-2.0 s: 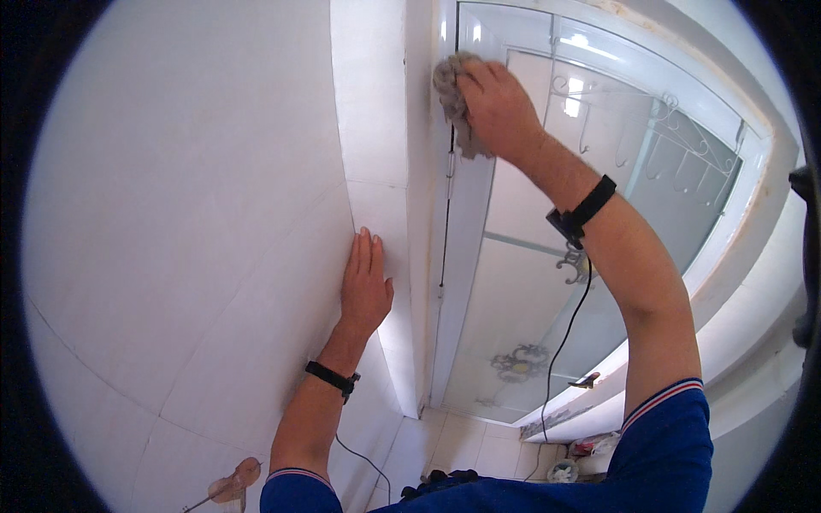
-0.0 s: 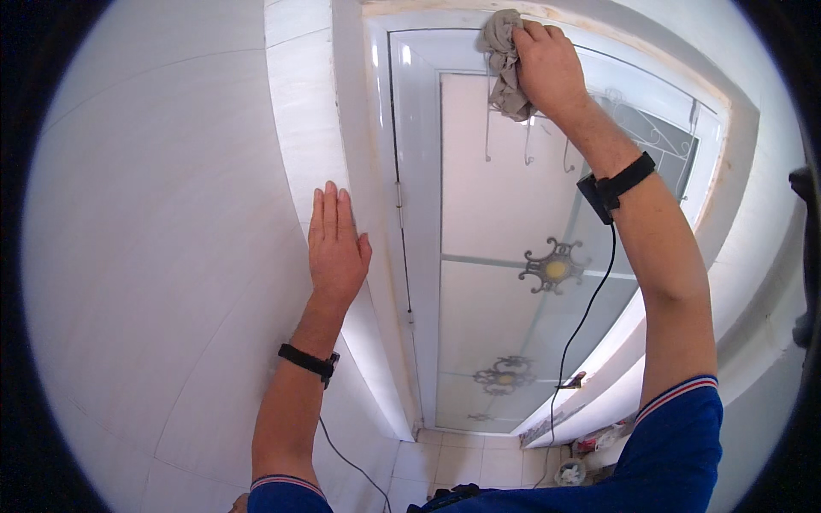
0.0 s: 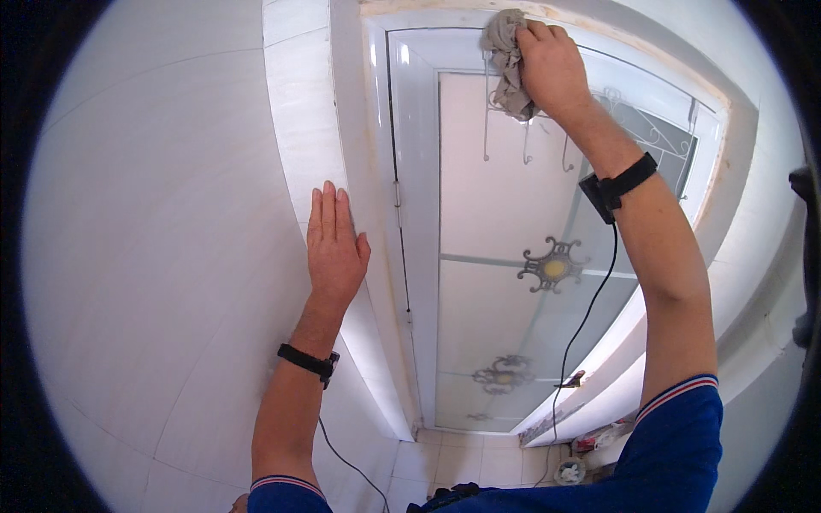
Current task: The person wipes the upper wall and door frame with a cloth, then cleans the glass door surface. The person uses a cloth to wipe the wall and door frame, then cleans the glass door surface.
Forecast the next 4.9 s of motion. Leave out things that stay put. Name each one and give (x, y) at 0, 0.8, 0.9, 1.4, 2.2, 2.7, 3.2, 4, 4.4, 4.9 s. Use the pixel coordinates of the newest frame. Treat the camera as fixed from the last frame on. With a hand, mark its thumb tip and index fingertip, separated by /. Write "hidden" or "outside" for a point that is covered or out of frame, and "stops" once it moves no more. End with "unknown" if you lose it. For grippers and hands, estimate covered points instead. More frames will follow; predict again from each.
grey cleaning cloth: (508, 64) (613, 79) (623, 83) (659, 100) (655, 93) (677, 108) (700, 115) (719, 144) (676, 92) (700, 106)
right hand: (528, 54)/(519, 32) (638, 84)/(635, 68) (646, 86)/(644, 72) (676, 94)/(676, 86) (668, 80)/(671, 72) (690, 81)/(693, 87) (711, 93)/(708, 97) (731, 120)/(741, 123) (694, 93)/(691, 78) (715, 103)/(717, 94)

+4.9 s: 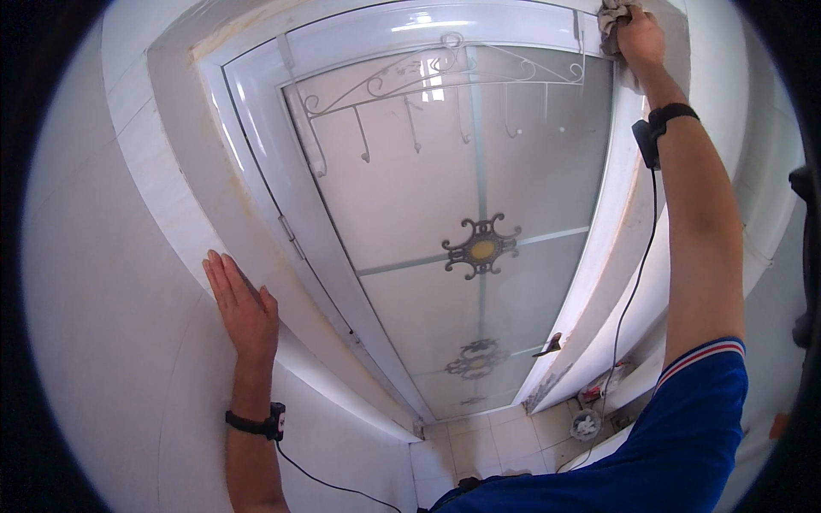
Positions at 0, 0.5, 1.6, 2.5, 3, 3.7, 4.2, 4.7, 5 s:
grey cleaning cloth: (613, 28) (632, 42) (627, 58) (610, 199) (612, 133) (624, 93) (614, 203) (608, 49) (548, 33)
right hand: (630, 21)/(630, 11) (639, 27)/(647, 16) (627, 69)/(629, 45) (606, 209)/(616, 184) (606, 146)/(620, 126) (640, 76)/(645, 62) (619, 202)/(627, 190) (608, 62)/(613, 37) (555, 36)/(560, 7)

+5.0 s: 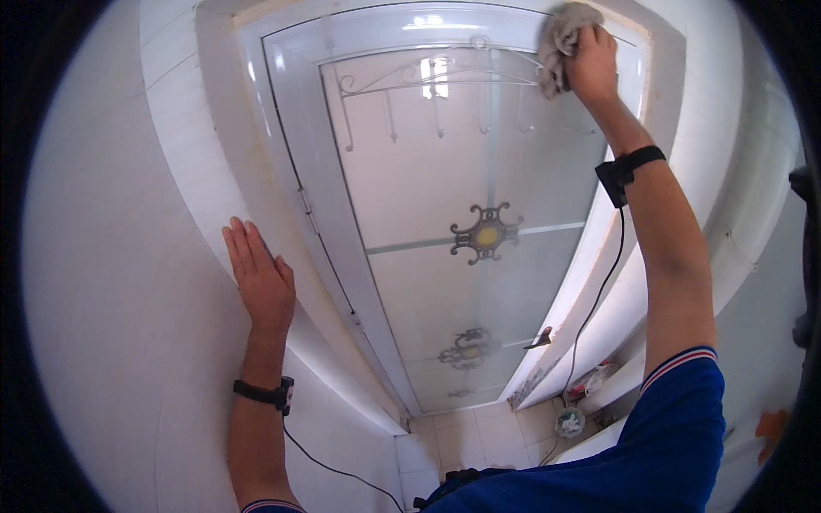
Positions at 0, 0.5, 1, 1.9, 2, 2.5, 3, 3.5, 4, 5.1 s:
grey cleaning cloth: (561, 44) (533, 28) (563, 62) (500, 59) (509, 59) (490, 59) (440, 70) (448, 58) (486, 65) (419, 75)
white wire hook rack: (473, 86) (473, 86) (473, 86) (473, 86) (473, 86) (473, 86) (473, 86) (520, 82) stops
right hand: (566, 47)/(574, 22) (543, 50)/(537, 25) (575, 74)/(566, 50) (514, 60)/(499, 37) (521, 63)/(508, 39) (509, 49)/(500, 22) (456, 70)/(447, 52) (465, 55)/(451, 36) (496, 51)/(485, 32) (424, 47)/(416, 31)

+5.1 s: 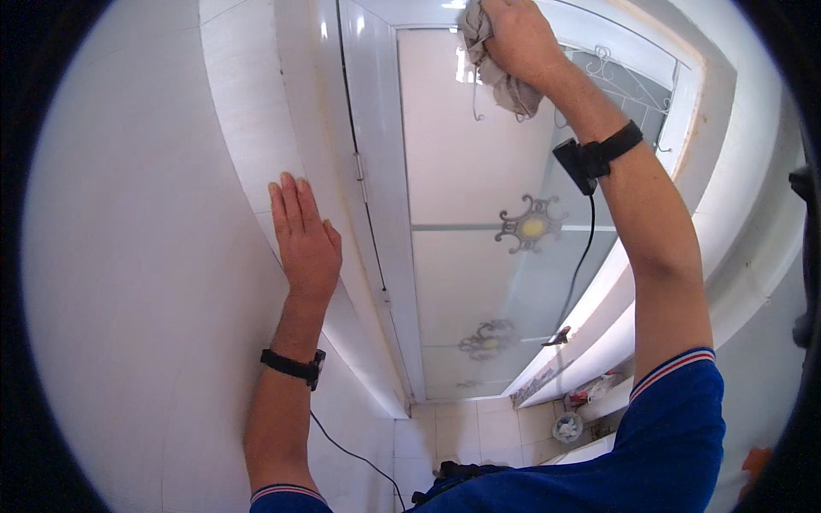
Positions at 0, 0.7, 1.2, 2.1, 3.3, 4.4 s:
grey cleaning cloth: (491, 59) (583, 57) (438, 28) (373, 69) (402, 88) (501, 70)
right hand: (499, 33)/(493, 16) (591, 34)/(594, 15) outside (391, 70)/(381, 52) (426, 92)/(415, 74) (522, 68)/(515, 42)

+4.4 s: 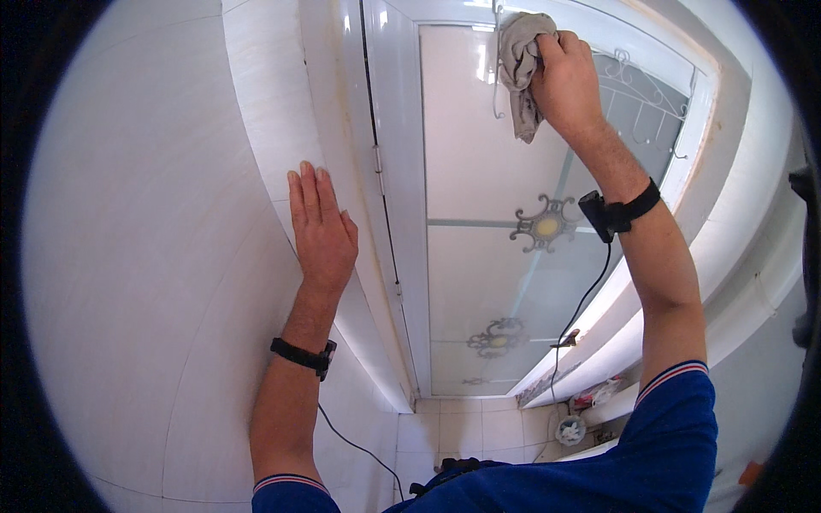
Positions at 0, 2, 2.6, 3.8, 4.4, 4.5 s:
grey cleaning cloth: (521, 69) (377, 121) (494, 183) (499, 149) (500, 183) (527, 152)
right hand: (542, 68)/(536, 42) (401, 124)/(394, 114) (507, 187)/(501, 170) (514, 128)/(518, 118) (520, 177)/(516, 163) (545, 145)/(547, 132)

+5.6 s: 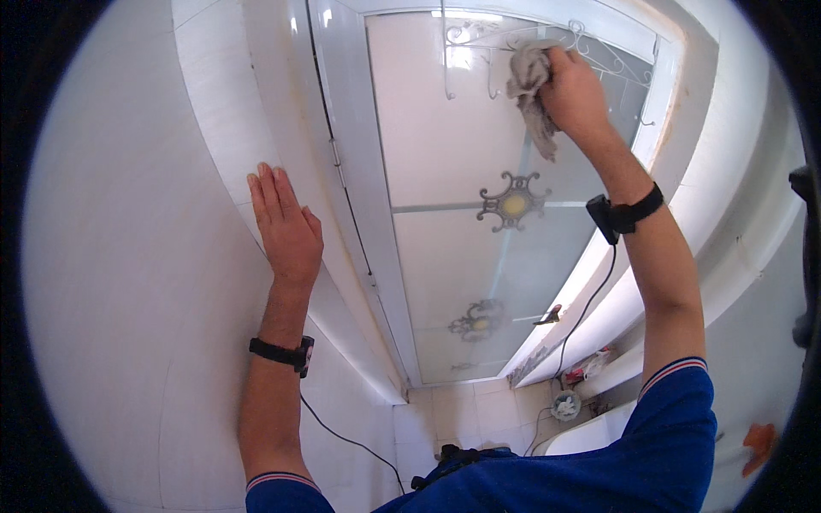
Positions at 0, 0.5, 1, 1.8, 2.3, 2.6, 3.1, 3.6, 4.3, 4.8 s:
grey cleaning cloth: (531, 92) (461, 85) (476, 121) (463, 143) (557, 74) (607, 132) (628, 201) (629, 144) (446, 115) (560, 100)
white wire hook rack: (564, 63) (533, 58) (536, 58) (536, 58) (536, 58) (536, 58) (544, 57) (555, 56) (549, 60) (549, 63)
right hand: (547, 76)/(548, 58) (474, 85)/(471, 67) (487, 140)/(478, 124) (475, 150)/(467, 134) (573, 52)/(584, 33) (622, 102)/(627, 84) (639, 180)/(637, 178) (609, 130)/(631, 119) (421, 152)/(410, 123) (543, 118)/(548, 88)

